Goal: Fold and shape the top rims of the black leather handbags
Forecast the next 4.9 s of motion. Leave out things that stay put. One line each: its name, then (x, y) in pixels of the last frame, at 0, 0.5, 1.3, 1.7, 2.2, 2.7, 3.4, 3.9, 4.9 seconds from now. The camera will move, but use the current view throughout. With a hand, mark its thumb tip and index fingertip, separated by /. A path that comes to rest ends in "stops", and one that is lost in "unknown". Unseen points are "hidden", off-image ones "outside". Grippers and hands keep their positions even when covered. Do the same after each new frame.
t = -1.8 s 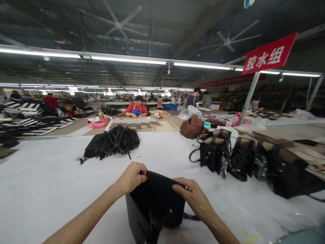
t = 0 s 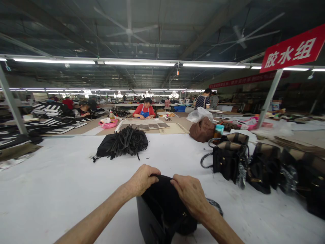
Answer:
black leather handbag: (165, 210) (165, 211) (171, 220) (164, 231) (156, 223) (151, 218) (155, 220) (160, 216) (161, 215)
left hand: (156, 181)/(159, 183) (158, 180)/(160, 182) (159, 199)/(142, 174) (140, 202)/(154, 190) (149, 190)/(153, 188) (149, 184)/(150, 187) (141, 210)/(141, 182) (132, 200)/(139, 193) (145, 189)/(146, 188)
right hand: (174, 179)/(177, 187) (172, 181)/(175, 188) (167, 180)/(170, 184) (174, 190)/(177, 196) (175, 193)/(177, 195) (164, 183)/(166, 188) (159, 181)/(161, 184) (177, 185)/(179, 191) (180, 184)/(181, 189)

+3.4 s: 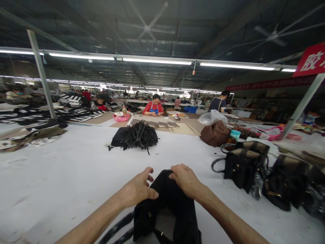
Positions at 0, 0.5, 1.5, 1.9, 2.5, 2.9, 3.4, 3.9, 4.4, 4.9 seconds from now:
black leather handbag: (167, 209) (172, 206) (173, 205) (174, 205) (168, 209) (163, 210) (164, 214) (162, 215) (164, 214) (166, 219)
left hand: (156, 197)/(155, 173) (148, 187)/(153, 183) (160, 179)/(160, 179) (159, 178)/(159, 184) (149, 186)/(148, 192) (148, 190)/(145, 197) (147, 191)/(146, 197) (142, 197)/(143, 203) (148, 193)/(147, 201) (140, 199)/(143, 202)
right hand: (172, 175)/(173, 178) (189, 181)/(191, 188) (192, 181)/(193, 186) (191, 180)/(193, 186) (181, 177)/(185, 183) (173, 179)/(174, 178) (167, 179)/(173, 185) (152, 184)/(155, 188) (150, 187)/(156, 195) (150, 190)/(156, 197)

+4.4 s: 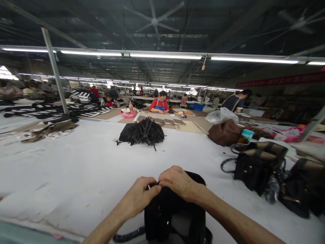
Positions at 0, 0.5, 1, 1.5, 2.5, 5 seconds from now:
black leather handbag: (175, 210) (177, 215) (178, 217) (180, 216) (181, 209) (185, 207)
left hand: (159, 188)/(158, 196) (152, 194)/(155, 197) (151, 195)/(155, 199) (159, 196)/(159, 202) (176, 172)/(172, 176) (168, 172)/(173, 170)
right hand: (160, 183)/(166, 191) (161, 186)/(166, 193) (158, 190)/(163, 194) (168, 187)/(170, 185) (194, 186)/(195, 189) unknown

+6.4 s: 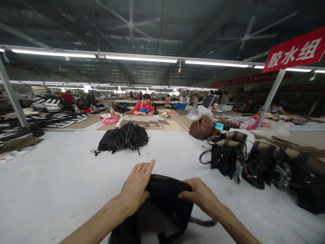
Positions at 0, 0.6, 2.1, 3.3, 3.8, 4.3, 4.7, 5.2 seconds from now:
black leather handbag: (155, 209) (150, 207) (159, 199) (158, 204) (157, 205) (158, 203) (164, 206) (164, 208)
left hand: (146, 194)/(155, 163) (149, 182)/(152, 175) (150, 182)/(151, 184) (148, 186)/(148, 186) (148, 179)/(141, 185) (147, 177)/(141, 183) (147, 177)/(143, 183) (146, 181)/(150, 180)
right hand: (182, 197)/(185, 198) (184, 194)/(186, 197) (181, 176)/(177, 178) (154, 177)/(160, 182) (154, 178)/(159, 182) (168, 175)/(173, 180) (181, 181)/(190, 192) (191, 194)/(189, 196)

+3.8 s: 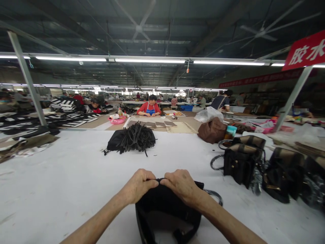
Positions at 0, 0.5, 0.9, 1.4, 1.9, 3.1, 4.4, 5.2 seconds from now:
black leather handbag: (168, 212) (168, 210) (175, 214) (175, 217) (172, 213) (174, 219) (170, 210) (170, 210)
left hand: (157, 183)/(150, 189) (157, 182)/(150, 188) (157, 182)/(153, 188) (156, 185)/(159, 184) (154, 187)/(160, 186) (158, 187)/(162, 185) (159, 178)/(154, 190) (157, 182)/(158, 185)
right hand: (164, 182)/(169, 187) (178, 181)/(184, 186) (193, 188)/(203, 201) (205, 203)/(202, 205) (182, 183)/(179, 179) (162, 186)/(160, 178) (178, 177)/(187, 186) (176, 184)/(180, 186)

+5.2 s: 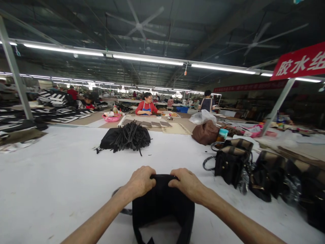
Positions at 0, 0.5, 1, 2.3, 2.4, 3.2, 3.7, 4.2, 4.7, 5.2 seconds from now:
black leather handbag: (164, 209) (162, 210) (164, 211) (166, 206) (166, 206) (165, 207) (164, 200) (159, 199) (157, 201) (161, 208)
left hand: (151, 182)/(153, 184) (151, 185)/(154, 185) (166, 179)/(166, 183) (165, 176)/(160, 178) (165, 175)/(160, 178) (160, 178)/(153, 184) (157, 181)/(158, 188) (149, 185)/(149, 192) (146, 183)/(148, 192) (147, 183)/(148, 196)
right hand: (170, 183)/(174, 186) (173, 186)/(174, 186) (173, 188)/(176, 188) (170, 173)/(180, 181) (171, 173)/(179, 182) (168, 178)/(176, 186) (167, 179)/(166, 184) (165, 181)/(169, 190) (163, 181)/(168, 190) (153, 186)/(156, 191)

